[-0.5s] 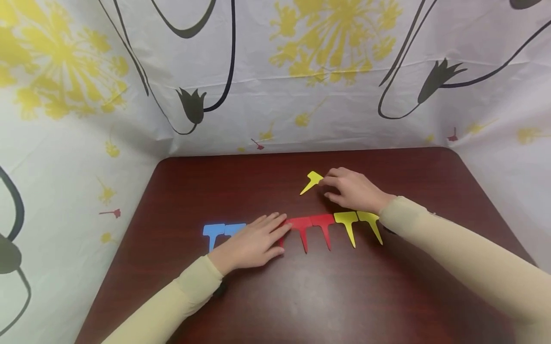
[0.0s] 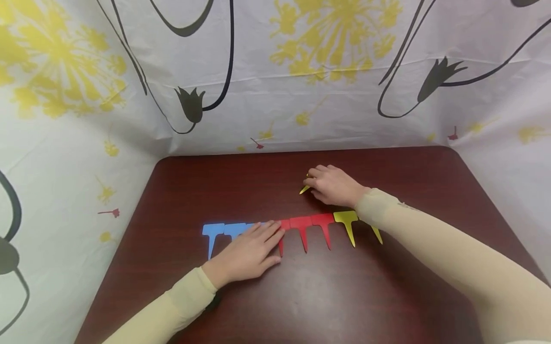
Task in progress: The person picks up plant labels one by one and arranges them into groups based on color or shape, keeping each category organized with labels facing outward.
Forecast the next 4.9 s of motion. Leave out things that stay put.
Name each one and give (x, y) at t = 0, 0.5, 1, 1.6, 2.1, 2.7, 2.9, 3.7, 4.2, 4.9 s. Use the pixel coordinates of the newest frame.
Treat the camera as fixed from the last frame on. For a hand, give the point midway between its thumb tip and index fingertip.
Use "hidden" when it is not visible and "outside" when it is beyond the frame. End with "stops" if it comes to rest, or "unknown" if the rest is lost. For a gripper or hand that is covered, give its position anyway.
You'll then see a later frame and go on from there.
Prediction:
yellow T-shaped plant label: (307, 186) hidden hidden hidden (324, 177) (346, 187) (352, 190) (386, 203) (394, 213) (395, 215)
right hand: (313, 190) (308, 191) (311, 191) (318, 187) (333, 181) (360, 196) (367, 197) (399, 210) (406, 227) (409, 239)

